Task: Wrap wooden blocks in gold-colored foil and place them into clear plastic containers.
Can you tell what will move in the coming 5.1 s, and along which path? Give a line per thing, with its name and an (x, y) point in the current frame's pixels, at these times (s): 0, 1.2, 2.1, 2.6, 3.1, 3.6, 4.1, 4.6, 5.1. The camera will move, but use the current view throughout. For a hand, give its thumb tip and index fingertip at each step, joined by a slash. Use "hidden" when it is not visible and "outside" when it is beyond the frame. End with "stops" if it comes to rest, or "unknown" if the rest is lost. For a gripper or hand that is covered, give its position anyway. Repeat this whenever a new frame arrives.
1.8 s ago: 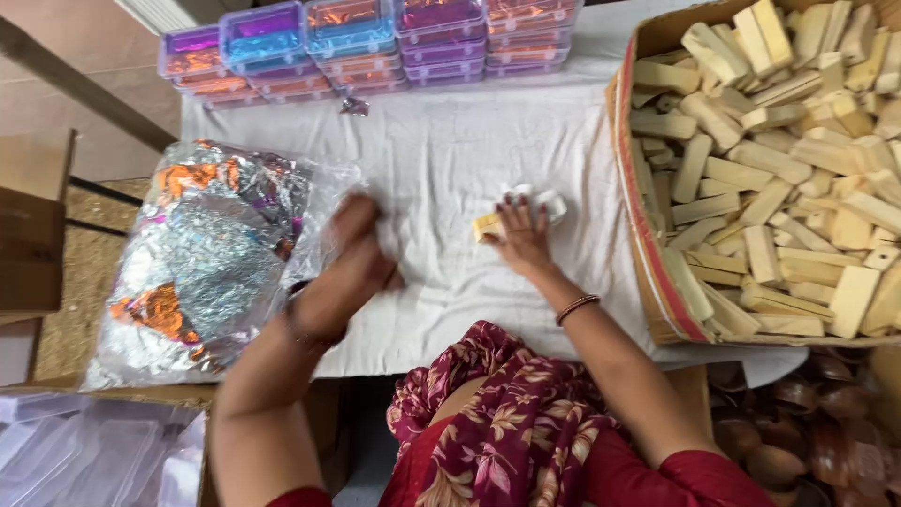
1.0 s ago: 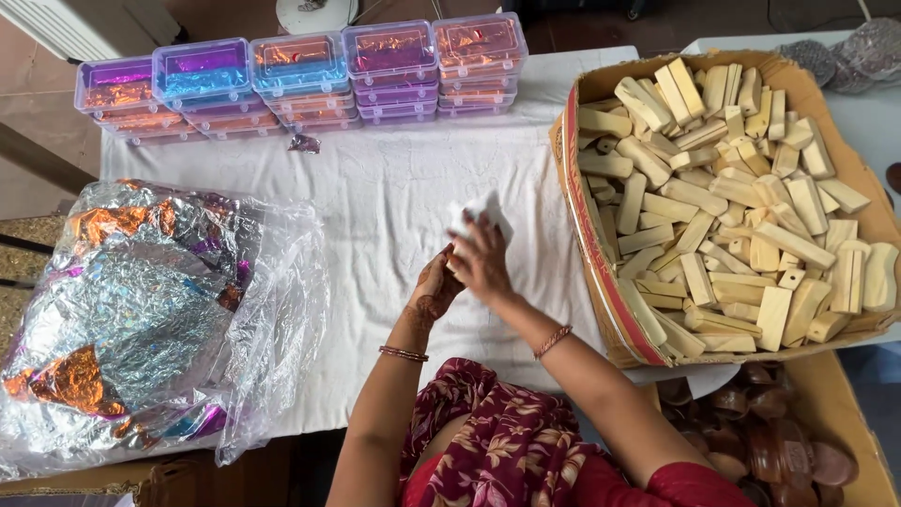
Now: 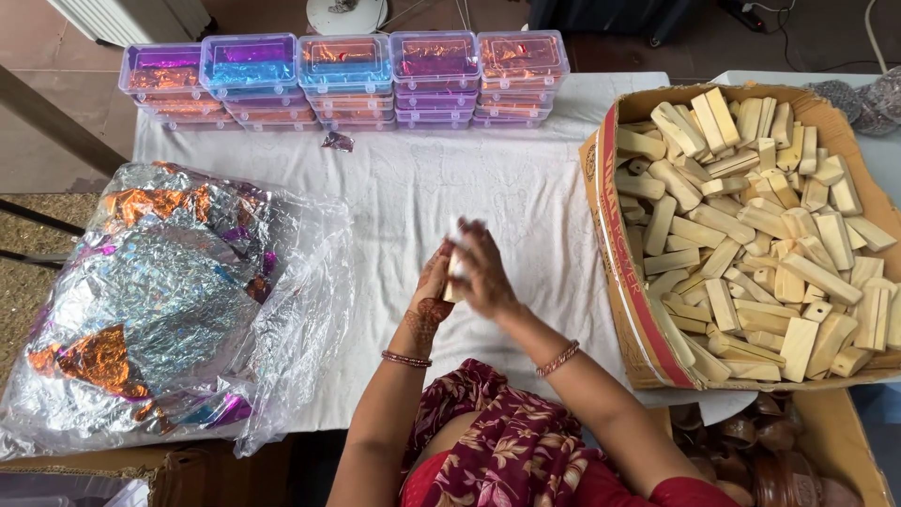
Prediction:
bundle of pale wooden blocks: (455, 279) (454, 248) (483, 263) (480, 252) (487, 281) (476, 251) (469, 264) stops
small white wiping cloth: (460, 246) (467, 259) (502, 223) (506, 249) (490, 240) (513, 265) (487, 251) (488, 239) (489, 236)
left hand: (445, 253)/(455, 238) (455, 244)/(448, 221) (470, 249)/(485, 243) (472, 246)/(458, 226) (476, 250)/(484, 235) (473, 262)/(457, 224) (464, 283)/(445, 254) stops
right hand: (446, 268)/(446, 236) (465, 246)/(472, 226) (493, 226)/(490, 205) (499, 230)/(495, 230) (494, 227)/(484, 224) (501, 256)/(495, 244) (475, 275)/(473, 250) (471, 261)/(470, 241) (478, 250)/(480, 238)

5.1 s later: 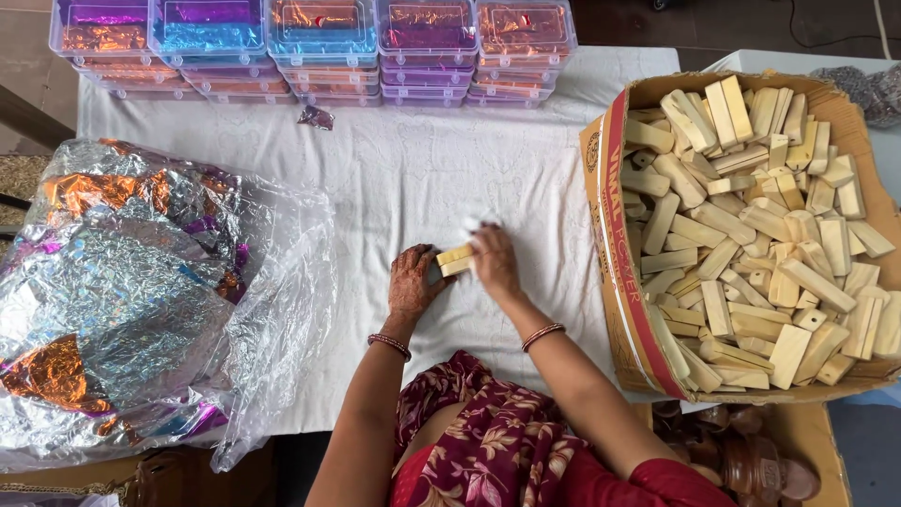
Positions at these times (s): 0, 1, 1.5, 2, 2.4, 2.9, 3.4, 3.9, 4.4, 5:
bundle of pale wooden blocks: (459, 259) (461, 255) (461, 258) (462, 259) (457, 259) (459, 259) (455, 261) (459, 257) (478, 269) (477, 270)
small white wiping cloth: (481, 232) (488, 227) (487, 232) (484, 233) (463, 241) (461, 238) (459, 245) (464, 241) (492, 253) (469, 260)
left hand: (454, 279)/(436, 250) (453, 277)/(434, 248) (455, 278)/(437, 250) (454, 278)/(437, 251) (450, 279)/(435, 249) (452, 279)/(437, 249) (452, 276)/(434, 247) (452, 277)/(435, 247) (472, 255)/(478, 248) (455, 259)/(466, 263)
right hand: (469, 248)/(472, 234) (480, 243)/(483, 225) (479, 247)/(479, 228) (479, 246)/(479, 228) (450, 259)/(448, 239) (451, 256)/(452, 235) (447, 268)/(442, 242) (448, 271)/(450, 242) (490, 272)/(486, 245) (460, 294)/(452, 260)

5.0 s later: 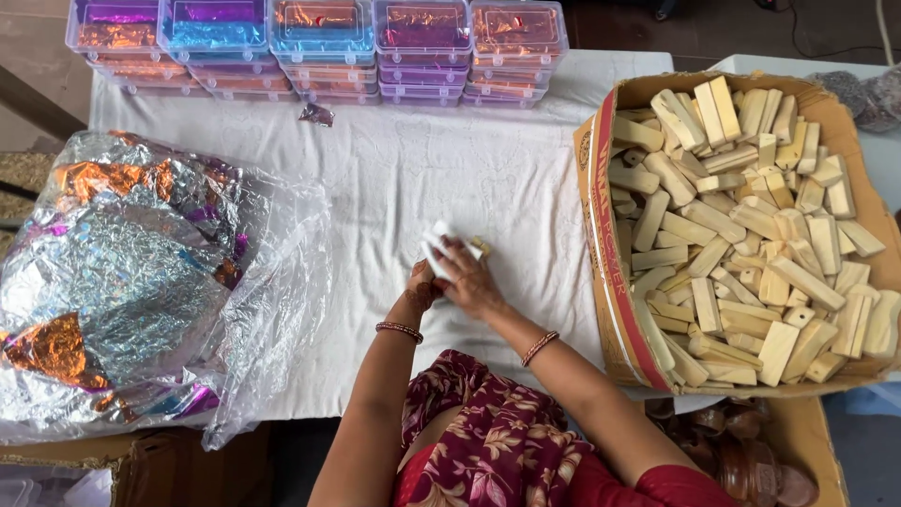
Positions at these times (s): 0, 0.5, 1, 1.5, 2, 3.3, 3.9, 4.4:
small white wiping cloth: (445, 248) (463, 233) (483, 227) (473, 237) (475, 238) (468, 234) (481, 224) (471, 242)
left hand: (438, 250)/(449, 255) (429, 251)/(437, 255) (436, 248)/(447, 251) (423, 245)/(445, 257) (412, 242)/(441, 260) (455, 271)/(410, 217) (454, 271)/(406, 216) (461, 274)/(441, 211)
right hand: (436, 281)/(428, 248) (448, 267)/(443, 231) (472, 248)/(469, 218) (471, 248)/(471, 231) (474, 247)/(473, 223) (454, 267)/(451, 240) (481, 238)/(483, 223) (477, 257)/(470, 241)

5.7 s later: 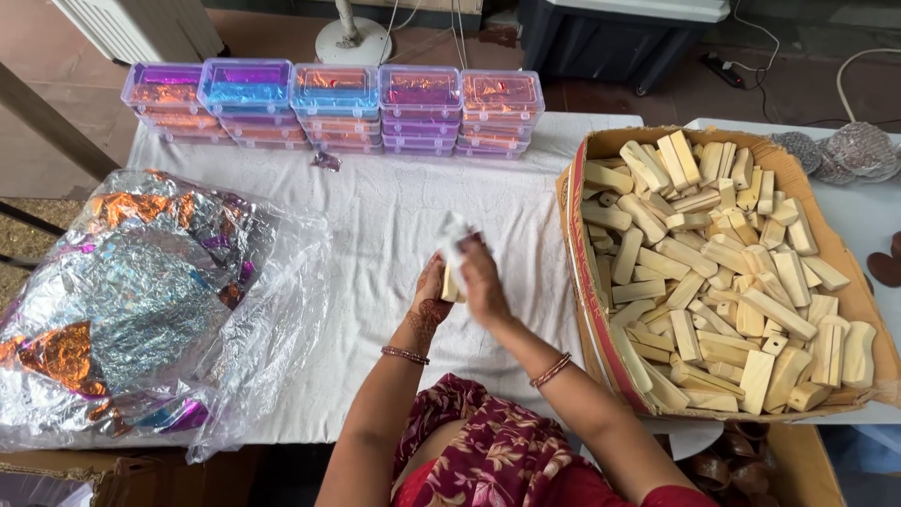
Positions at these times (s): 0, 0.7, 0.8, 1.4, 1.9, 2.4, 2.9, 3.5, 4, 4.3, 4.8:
bundle of pale wooden blocks: (453, 279) (456, 261) (468, 269) (470, 270) (468, 291) (459, 271) stops
small white wiping cloth: (455, 242) (484, 261) (488, 240) (473, 246) (474, 232) (481, 268) (469, 251) (465, 242) (466, 241) (468, 249) (473, 248)
left hand: (441, 257)/(452, 246) (433, 257)/(428, 238) (449, 264)/(460, 253) (460, 262)/(463, 255) (464, 264)/(473, 256) (451, 277)/(430, 238) (448, 296)/(429, 247) (454, 301)/(441, 269) (452, 299)/(430, 251) (451, 300)/(424, 247) (449, 296)/(425, 245)
right hand: (479, 259)/(472, 237) (472, 264)/(483, 249) (479, 249)/(492, 236) (489, 233)/(480, 239) (467, 242)/(474, 214) (473, 287)/(472, 255) (463, 276)/(464, 252) (473, 257)/(467, 238) (476, 263)/(471, 241) (465, 272)/(461, 250) (480, 263)/(465, 253)

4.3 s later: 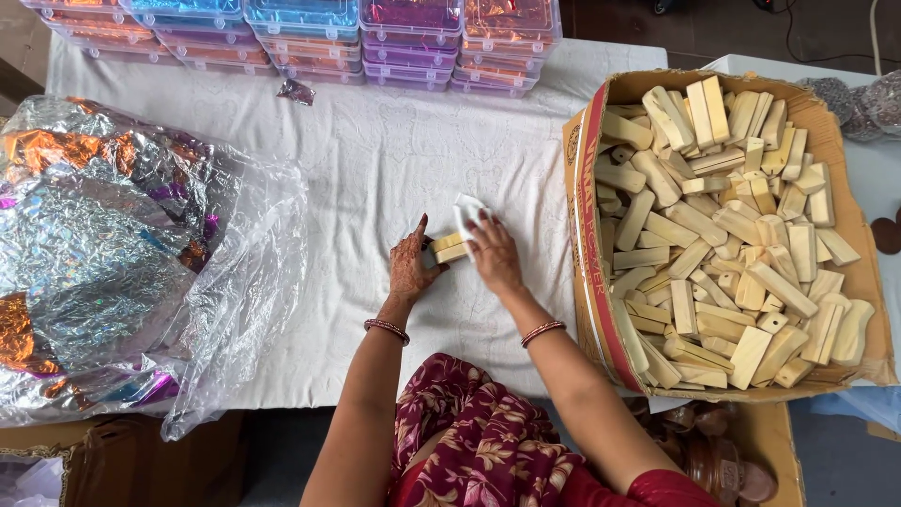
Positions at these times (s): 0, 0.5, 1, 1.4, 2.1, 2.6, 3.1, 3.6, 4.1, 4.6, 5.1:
bundle of pale wooden blocks: (453, 246) (456, 243) (468, 238) (471, 251) (449, 244) (452, 242) (452, 234) (465, 243) stops
small white wiping cloth: (469, 218) (476, 218) (484, 204) (484, 202) (489, 204) (479, 209) (478, 242) (480, 216) (490, 231) (497, 198) (496, 199)
left hand: (449, 272)/(420, 214) (447, 268)/(421, 212) (467, 258)/(460, 223) (453, 241)/(469, 238) (433, 232)/(447, 216) (434, 226)/(450, 214) (425, 222)/(436, 201) (445, 230)/(467, 224) (452, 234)/(443, 219) (450, 228)/(462, 211) (453, 230)/(462, 207)
right hand: (465, 243)/(461, 219) (482, 235)/(465, 223) (494, 226)/(491, 212) (478, 218)/(484, 199) (493, 220)/(491, 191) (479, 227)/(477, 227) (490, 223)/(480, 210) (479, 239)/(483, 216) (483, 218)/(478, 209) (500, 207)/(496, 187) (501, 209)/(494, 198)

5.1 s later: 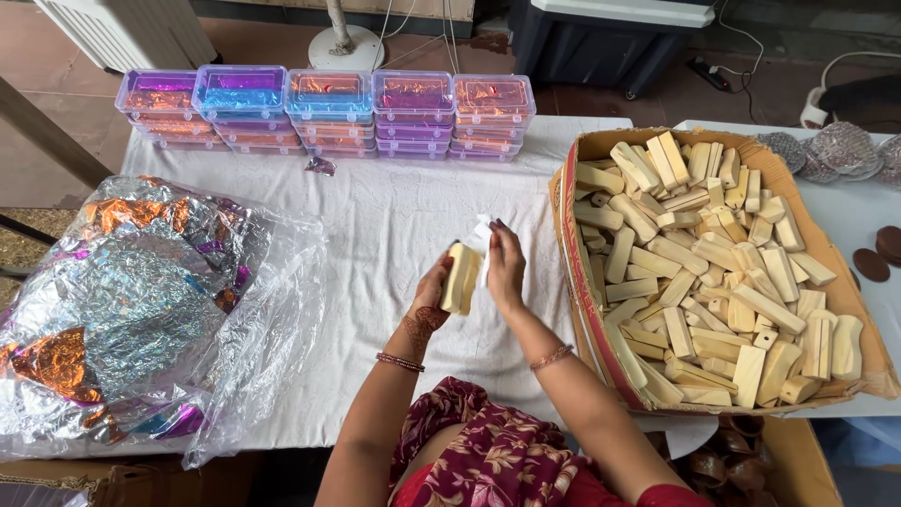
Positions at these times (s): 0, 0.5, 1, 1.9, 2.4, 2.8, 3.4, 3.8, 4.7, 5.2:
bundle of pale wooden blocks: (460, 277) (454, 275) (450, 280) (447, 279) (454, 279) (467, 281) (441, 274) (451, 267) (453, 269) (458, 279)
small white wiping cloth: (481, 234) (474, 259) (466, 263) (471, 257) (470, 267) (468, 253) (444, 269) (442, 256) (466, 265) (487, 236)
left hand: (448, 267)/(456, 247) (442, 263)/(447, 245) (449, 299)/(440, 265) (442, 302)/(413, 254) (450, 300)/(443, 253) (450, 274)/(465, 274) (424, 276)/(435, 260) (431, 271)/(440, 256) (447, 263)/(443, 248) (446, 257)/(462, 257)
right hand: (486, 242)/(480, 234) (479, 247)/(475, 239) (476, 276)/(462, 267) (465, 264)/(467, 249) (471, 271)/(471, 256) (444, 284)/(454, 255) (426, 297)/(431, 272) (441, 272)/(445, 235) (464, 262)/(469, 249) (451, 258)/(457, 235)

